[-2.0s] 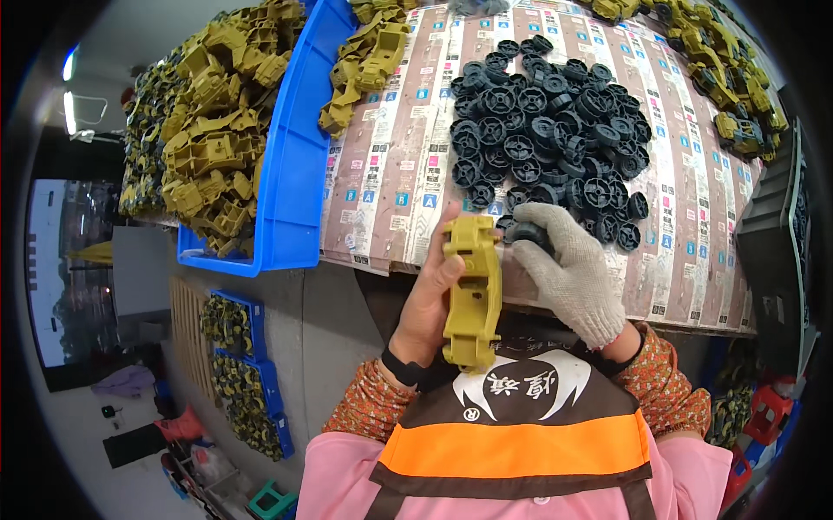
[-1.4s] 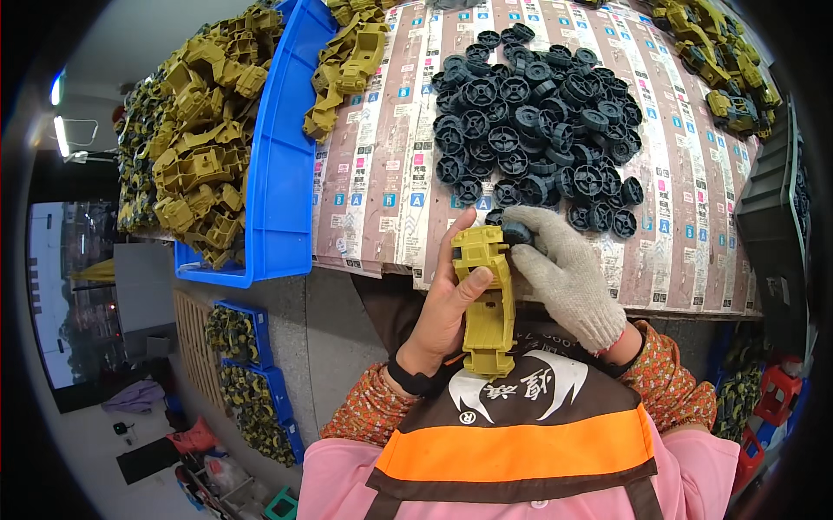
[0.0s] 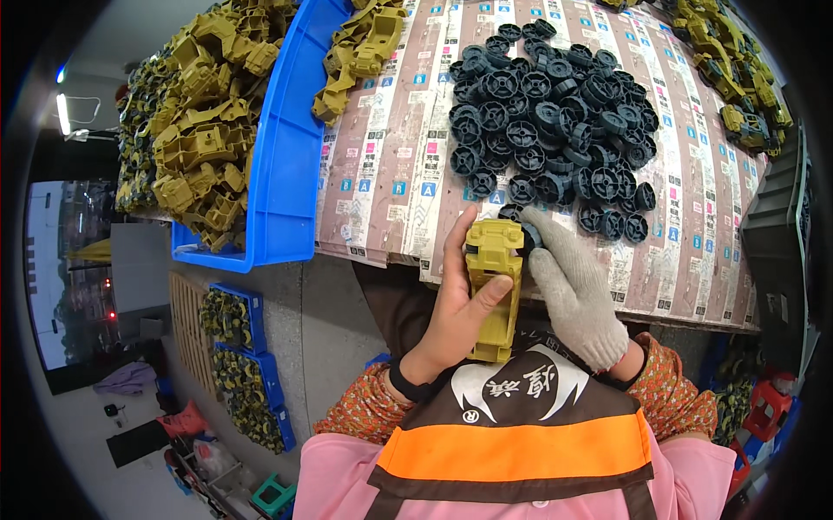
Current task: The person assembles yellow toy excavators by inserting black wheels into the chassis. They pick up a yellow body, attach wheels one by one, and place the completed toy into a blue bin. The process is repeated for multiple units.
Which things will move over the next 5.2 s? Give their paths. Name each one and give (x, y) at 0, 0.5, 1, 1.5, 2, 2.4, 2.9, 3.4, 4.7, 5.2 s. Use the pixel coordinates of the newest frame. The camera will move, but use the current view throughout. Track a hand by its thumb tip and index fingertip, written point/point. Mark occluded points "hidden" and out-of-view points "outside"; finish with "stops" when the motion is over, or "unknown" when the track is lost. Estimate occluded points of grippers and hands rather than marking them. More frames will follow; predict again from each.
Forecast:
yellow toy chassis: (495, 289) (488, 292) (438, 269) (457, 250) (465, 240) (479, 232) (555, 182) (652, 114) hidden hidden
yellow toy chassis: (377, 43) (377, 43) (377, 43) (377, 43) (377, 43) (377, 43) (377, 43) (377, 43) (377, 43) (397, 60)
black toy wheel: (528, 238) (481, 221) (438, 207) (445, 186) (461, 179) (494, 159) (538, 134) (624, 71) hidden hidden
black toy wheel: hidden hidden (517, 223) (510, 265) (509, 264) (524, 258) (544, 250) hidden hidden hidden
left hand: (508, 276)/(472, 210) (505, 295)/(463, 224) (427, 241)/(443, 231) (448, 223)/(448, 208) (470, 217)/(431, 180) (499, 216)/(423, 172) (500, 183)/(498, 137) (418, 235)/(401, 193) (426, 77)/(407, 43) (419, 83)/(380, 77)
right hand: (539, 258)/(533, 209) (520, 286)/(514, 236) (529, 230)/(521, 208) (513, 283)/(508, 247) (531, 296)/(515, 253) (526, 291)/(518, 247) (542, 262)/(551, 202) (673, 177)/(660, 160) (588, 216)/(574, 176) (595, 176)/(591, 157)

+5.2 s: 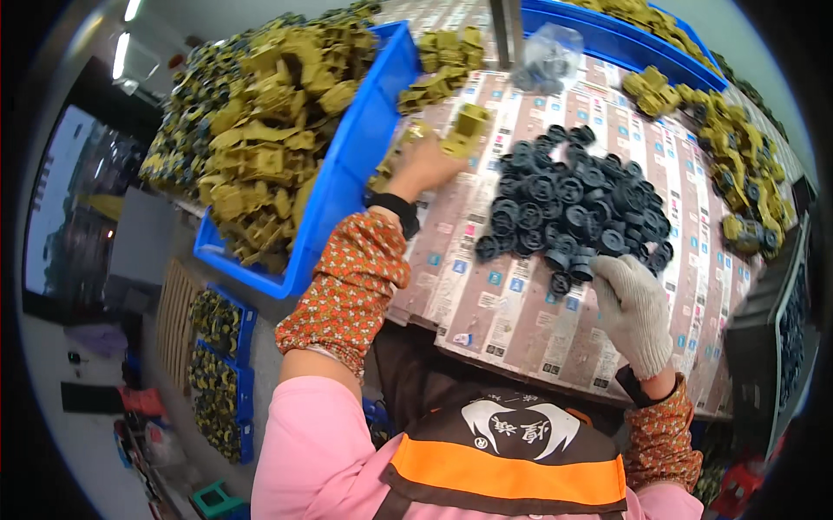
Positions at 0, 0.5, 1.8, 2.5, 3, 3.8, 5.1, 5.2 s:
yellow toy chassis: (449, 134) (492, 183) (500, 349) (504, 351) (511, 362) (483, 326) (511, 329) (516, 338)
black toy wheel: hidden hidden (537, 304) (533, 326) (519, 308) (497, 281) (536, 289) (547, 304)
black toy wheel: hidden hidden hidden (559, 286) (559, 286) (546, 310) (522, 383) (519, 393)
left hand: (465, 162)/(430, 145) (506, 210)/(468, 169) (493, 334)/(501, 296) (524, 361)/(491, 304) (525, 375)/(504, 325) (486, 305)/(488, 291) (512, 310)/(517, 290) (514, 314)/(528, 306)
right hand: (600, 282)/(600, 265) (560, 267)/(558, 262) (541, 315)/(540, 293) (540, 347)/(543, 319) (538, 359)/(540, 335) (547, 320)/(548, 302) (628, 325)/(633, 311) (623, 326)/(630, 312)

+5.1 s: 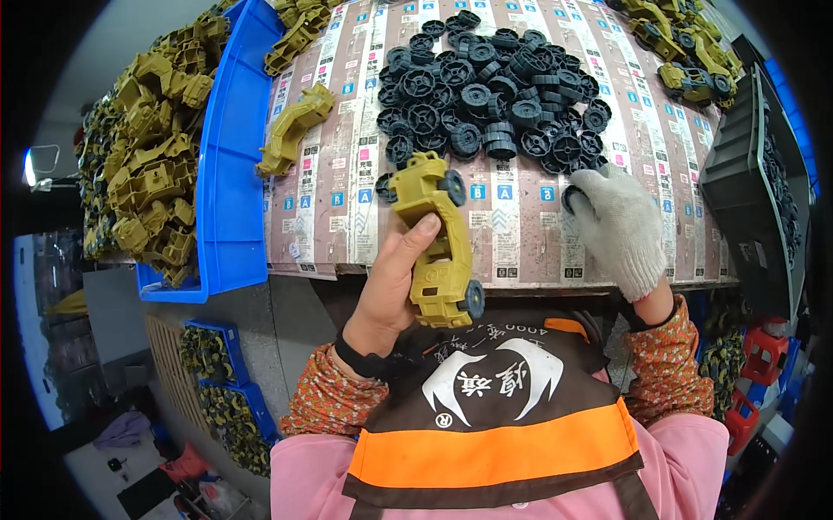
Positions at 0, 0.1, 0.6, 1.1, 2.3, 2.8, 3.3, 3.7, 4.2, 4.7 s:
yellow toy chassis: (436, 240) (448, 249) (501, 315) (473, 272) (501, 276) (483, 248) (461, 231) (467, 224) (512, 136) hidden
black toy wheel: (454, 187) (475, 201) hidden hidden (479, 237) hidden hidden hidden (462, 115) hidden
black toy wheel: (574, 199) (573, 198) (501, 225) (508, 247) hidden (500, 181) (461, 163) hidden hidden hidden
black toy wheel: (599, 206) (599, 206) (599, 206) (599, 206) (599, 206) (594, 214) (515, 257) hidden hidden hidden
left hand: (431, 219)/(437, 197) (437, 223)/(456, 210) (509, 302)/(508, 261) (438, 243)/(440, 201) (520, 283)/(496, 205) (491, 218)/(458, 167) (472, 205)/(412, 160) (491, 225)/(392, 160) (523, 156)/(432, 86) (369, 136)/(359, 114)
right hand: (584, 199)/(585, 181) (580, 202)/(582, 184) (503, 231)/(515, 214) (514, 257)/(517, 225) (543, 260)/(535, 233) (595, 212)/(604, 199) (524, 278)/(523, 240) (531, 285)/(514, 249) (520, 221)/(547, 159) (700, 23)/(692, 24)

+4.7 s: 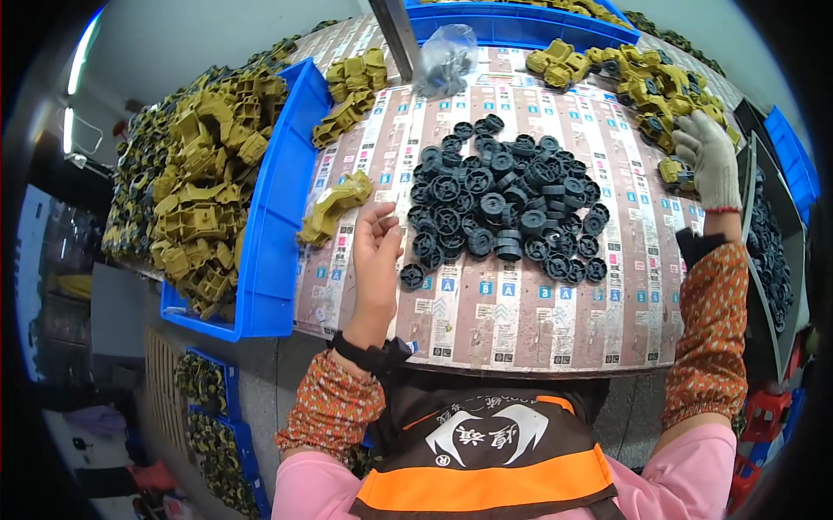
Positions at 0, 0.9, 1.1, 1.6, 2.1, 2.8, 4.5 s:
yellow toy chassis: (333, 207) (343, 217) (364, 231) (460, 306) (471, 318) (444, 295) (477, 294)
black toy wheel: hidden (497, 186) (495, 217) (487, 238) (497, 278) hidden hidden
left hand: (398, 228)/(390, 207) (364, 205)/(342, 184) (337, 184)/(366, 179) (466, 271)/(455, 233) (493, 305)/(464, 248) (447, 263)/(449, 245) (505, 299)/(452, 225)
right hand: (694, 110)/(688, 111) (500, 199)/(496, 179) (503, 224)/(497, 203) (492, 249)/(496, 225) (500, 291)/(497, 263) (546, 227)/(540, 215) (510, 348)/(496, 315)

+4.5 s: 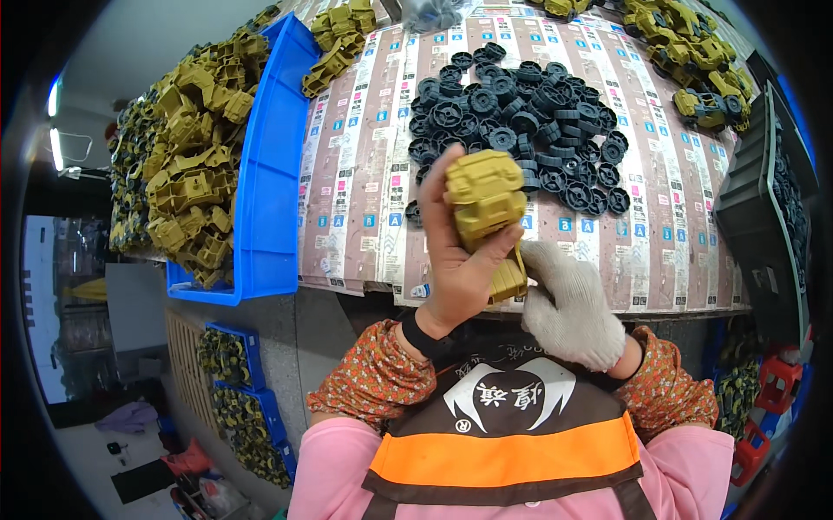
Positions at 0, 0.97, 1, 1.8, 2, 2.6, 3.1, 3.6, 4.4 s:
yellow toy chassis: (492, 221) (513, 233) (514, 233) (524, 260) (530, 263) (513, 257) (502, 231) (497, 218) (664, 24)
black toy wheel: (618, 200) (616, 203) (618, 204) (555, 228) (550, 224) (535, 214) (508, 179) (499, 168) hidden
black toy wheel: (595, 201) (595, 201) (595, 201) (595, 201) (595, 201) (596, 205) (564, 237) (545, 259) hidden
left hand: (524, 229)/(457, 147) (501, 214)/(504, 187) (504, 215)/(506, 187) (548, 265)/(506, 200) (549, 273)/(513, 204) (526, 239)/(506, 197) (501, 203)/(483, 178) (503, 200)/(456, 160) (453, 157)/(434, 123)
right hand: (532, 287)/(515, 250) (622, 204)/(631, 195) (619, 205)/(629, 196) (563, 248)/(565, 216) (563, 259)/(561, 228) (600, 206)/(610, 199) (571, 245)/(572, 225) (555, 285)/(552, 249) (665, 37)/(651, 44)

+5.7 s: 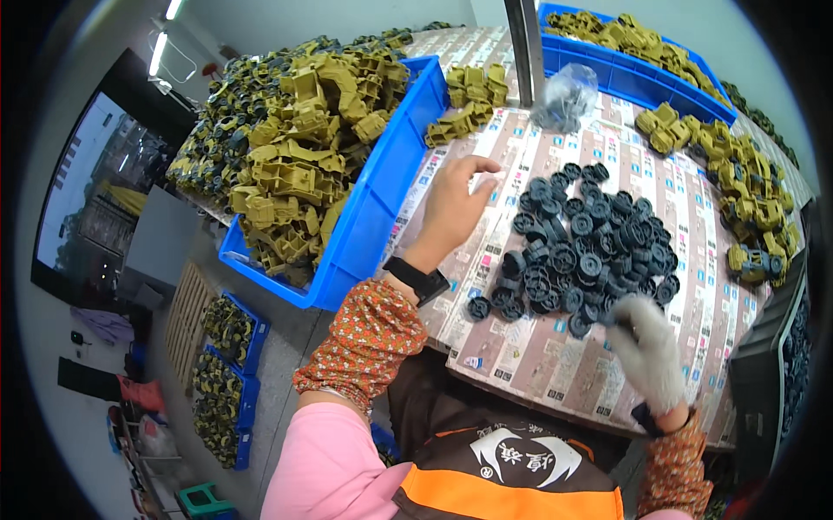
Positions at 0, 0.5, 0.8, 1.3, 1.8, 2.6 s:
yellow toy chassis: (491, 86) (491, 86) (494, 80) (498, 89) (516, 154) (522, 165)
yellow toy chassis: (462, 86) (462, 86) (463, 80) (465, 84) (466, 142) (470, 145)
black toy wheel: (617, 320) (600, 367) (604, 372) (605, 368) (605, 363) (607, 357)
left hand: (492, 185)/(492, 171) (496, 126)/(483, 90) (518, 103)/(497, 79) (503, 118)/(493, 88) (499, 189)/(490, 161) (527, 140)/(533, 145)
right hand: (617, 331)/(620, 318) (607, 370)/(609, 360) (606, 371)/(609, 364) (606, 369)/(608, 360) (607, 370)/(614, 362) (612, 363)/(616, 355)

